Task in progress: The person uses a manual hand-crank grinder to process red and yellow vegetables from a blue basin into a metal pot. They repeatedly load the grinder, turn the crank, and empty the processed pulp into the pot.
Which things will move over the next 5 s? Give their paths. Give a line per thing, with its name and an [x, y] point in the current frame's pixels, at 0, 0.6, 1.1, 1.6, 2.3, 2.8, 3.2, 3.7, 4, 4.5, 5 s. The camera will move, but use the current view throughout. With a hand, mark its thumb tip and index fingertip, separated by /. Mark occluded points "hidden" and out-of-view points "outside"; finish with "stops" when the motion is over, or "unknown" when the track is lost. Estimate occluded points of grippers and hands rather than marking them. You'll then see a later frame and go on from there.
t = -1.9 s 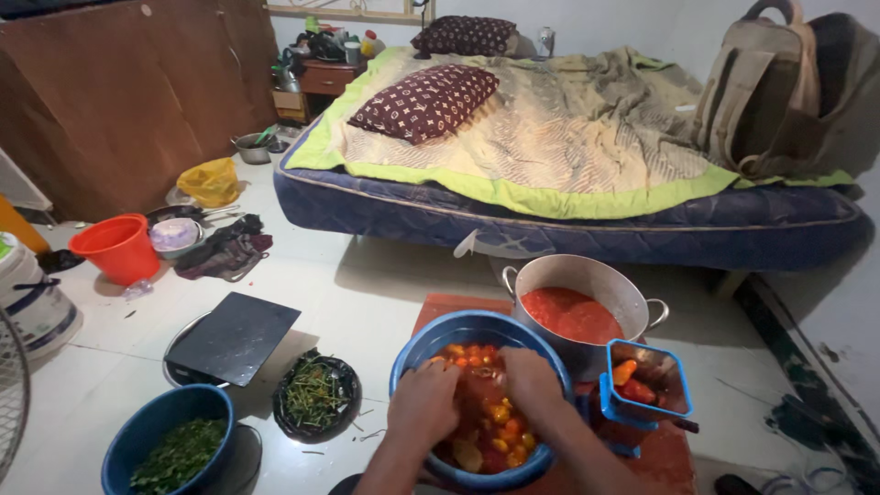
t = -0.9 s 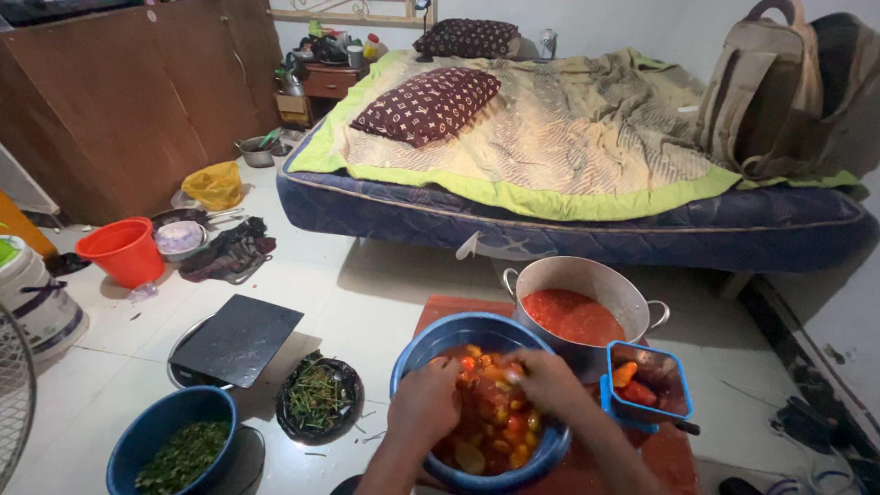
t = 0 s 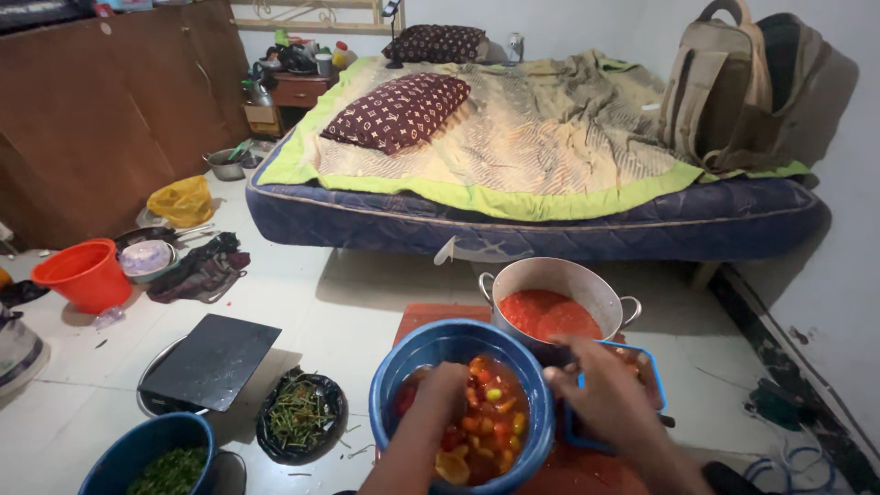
small yellow-orange pepper: [598, 354] [627, 375] stops
red pepper: hidden [461, 373] [513, 376] [602, 360] [606, 396] stops
large orange pepper: hidden hidden hidden hidden hidden hidden hidden [467, 375] [466, 385] [475, 403] [524, 368]
left hand: [460, 403]/[460, 391] [460, 376]/[469, 347] [446, 395]/[456, 367] [447, 399]/[449, 392] [424, 420]/[436, 411] [422, 393]/[441, 370] [421, 397]/[439, 368] [431, 408]/[442, 370] [432, 407]/[444, 373] [432, 400]/[441, 370] [430, 390]/[435, 367]
right hand: [547, 371]/[553, 338] [475, 385]/[469, 368] [514, 393]/[514, 372] [598, 357]/[613, 340] [479, 422]/[475, 404] [462, 423]/[460, 414] [462, 443]/[452, 428] [482, 380]/[468, 369] [480, 398]/[471, 376] [489, 410]/[472, 383] [524, 372]/[528, 355]

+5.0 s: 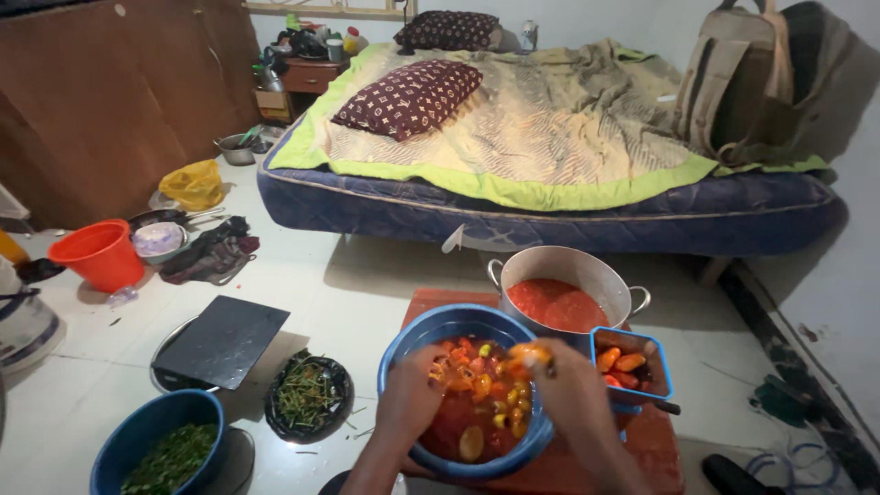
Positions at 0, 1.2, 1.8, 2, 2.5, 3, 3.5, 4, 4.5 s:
large orange pepper: [531, 356] [635, 378] stops
glossy bright red pepper: hidden hidden hidden [447, 363] [459, 359] [464, 364] [584, 314] [612, 359] [612, 359]
left hand: [438, 376]/[443, 354] [411, 348]/[419, 334] [420, 353]/[426, 338] [424, 353]/[431, 339] [453, 366]/[451, 352] [443, 370]/[445, 353] [421, 358]/[427, 332] stops
right hand: [530, 360]/[535, 344] [422, 404]/[429, 395] [432, 410]/[439, 404] [449, 375]/[452, 374] [468, 371]/[464, 361] [477, 378]/[472, 352] [590, 327]/[594, 309] [466, 405]/[461, 386] [456, 400]/[445, 388]

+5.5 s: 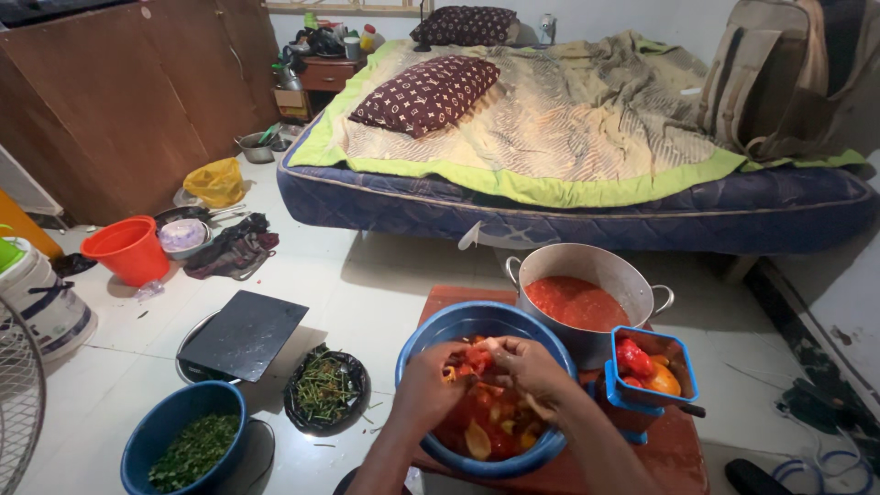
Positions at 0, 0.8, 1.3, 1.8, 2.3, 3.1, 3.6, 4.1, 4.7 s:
steel hand-crank grinder hopper with blue rim: [653, 368] [653, 368] [653, 368] [653, 368] [653, 368] [653, 368] [653, 368] [716, 362] [747, 367]
orange-red pepper: [477, 357] [509, 370] [650, 353] [661, 363] stops
small orange-red pepper: hidden hidden hidden hidden [506, 371] [506, 362] [625, 337] [626, 380] [626, 380]
left hand: [473, 375]/[468, 347] [466, 376]/[467, 350] [460, 376]/[464, 352] [454, 377]/[460, 358] [457, 379]/[461, 353] [456, 390]/[467, 355] [493, 377]/[486, 346] [683, 408]/[616, 362] [689, 422]/[634, 366]
right hand: [488, 352]/[482, 352] [514, 370]/[513, 353] [649, 342]/[664, 332] [508, 406]/[507, 382] [503, 389]/[497, 364] [500, 372]/[496, 353] [615, 339]/[629, 326] [695, 343]/[686, 331] [614, 405]/[600, 385]

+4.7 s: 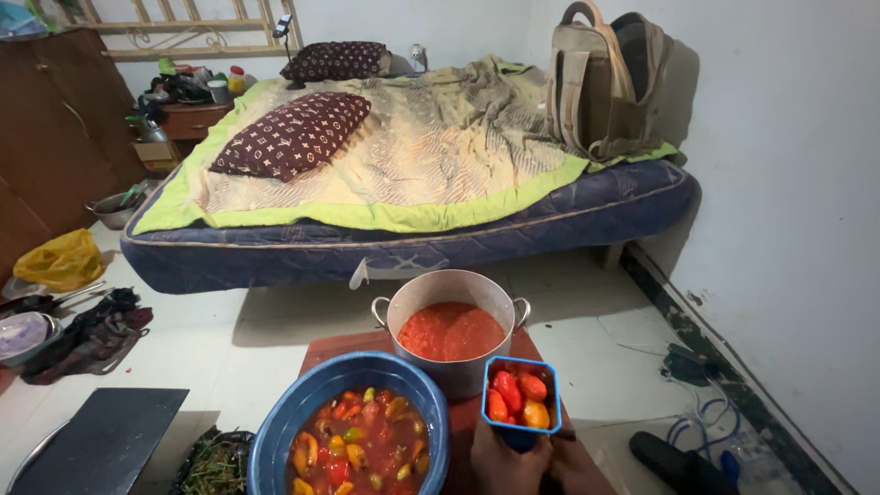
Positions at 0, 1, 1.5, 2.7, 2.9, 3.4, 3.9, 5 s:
steel hand-crank grinder hopper with blue rim: [521, 399] [457, 229] [458, 227] [462, 213] [458, 210] [439, 212] [423, 215] [426, 221]
left hand: [548, 430]/[495, 386] [474, 287]/[458, 241] [465, 288]/[463, 249] [469, 266]/[455, 238] [464, 261]/[451, 234] [452, 255]/[434, 227] [437, 258]/[411, 230] [441, 264]/[416, 234]
right hand: [489, 429]/[476, 409] [456, 315]/[464, 265] [451, 325]/[474, 291] [456, 323]/[475, 292] [461, 326]/[483, 292] [453, 333]/[473, 287] [450, 328]/[469, 291] [465, 309]/[474, 263]

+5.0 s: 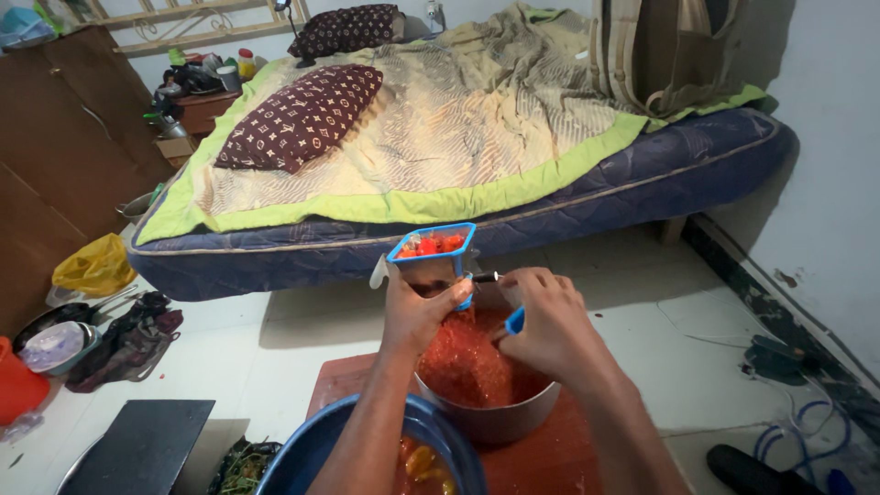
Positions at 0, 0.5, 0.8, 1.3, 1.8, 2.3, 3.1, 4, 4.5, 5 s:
steel hand-crank grinder hopper with blue rim: [432, 256] [430, 252] [429, 243] [426, 221] [456, 234] [462, 239] [464, 243] [472, 247] [466, 251] [469, 257]
steel grinder collecting cup with blue base: [503, 325] [554, 316] [570, 277] [488, 334] [490, 333] [489, 337] [492, 336] [495, 339] [492, 337] [491, 344]
left hand: [468, 283]/[435, 243] [468, 278]/[447, 244] [473, 266]/[451, 237] [473, 239]/[456, 230] [499, 264]/[474, 229] [509, 270]/[488, 236] [513, 281]/[478, 229] [521, 288]/[491, 234] [513, 290]/[480, 232] [514, 298]/[486, 254]
right hand: [501, 337]/[511, 276] [559, 300]/[590, 272] [613, 283]/[584, 282] [485, 370]/[523, 309] [480, 357]/[516, 297] [476, 359]/[510, 300] [482, 359]/[510, 295] [485, 359]/[516, 295] [491, 356]/[513, 291] [502, 359]/[509, 295]

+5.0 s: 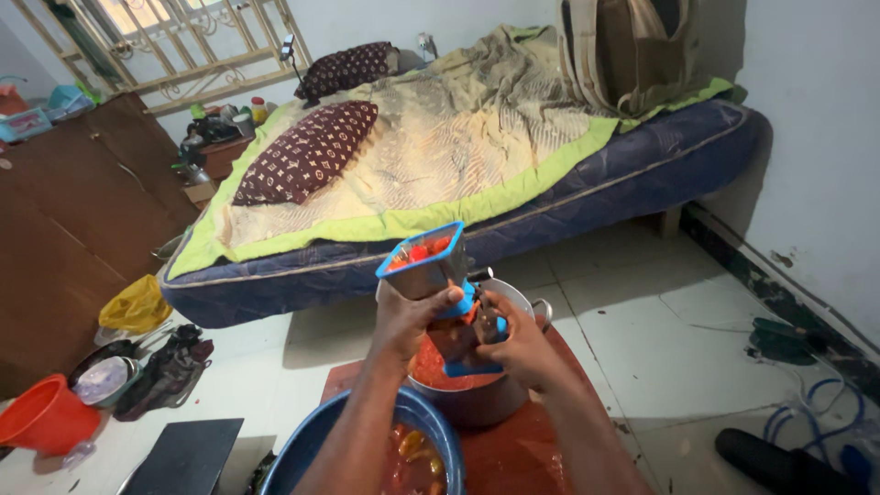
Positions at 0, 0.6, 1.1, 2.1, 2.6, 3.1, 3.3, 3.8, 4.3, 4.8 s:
steel hand-crank grinder hopper with blue rim: [425, 263] [429, 263] [426, 255] [415, 260] [423, 259] [450, 251] [511, 295] [543, 409] [539, 411] [543, 403]
steel grinder collecting cup with blue base: [466, 341] [467, 341] [461, 344] [461, 336] [472, 333] [489, 324] [539, 376] [559, 484] [538, 486] [538, 486]
left hand: [464, 293]/[442, 259] [463, 289]/[447, 270] [466, 285]/[449, 262] [447, 288]/[432, 251] [457, 290]/[437, 247] [497, 287]/[457, 230] [545, 339]/[503, 277] [575, 460]/[531, 391] [513, 443]/[511, 427] [546, 424]/[514, 419]
right hand: [475, 353]/[481, 296] [481, 357]/[473, 295] [471, 360]/[471, 300] [466, 345]/[480, 296] [472, 341]/[481, 288] [513, 323]/[517, 273] [602, 321]/[589, 289] [608, 424]/[598, 423] [592, 442]/[594, 433] [586, 445]/[588, 439]

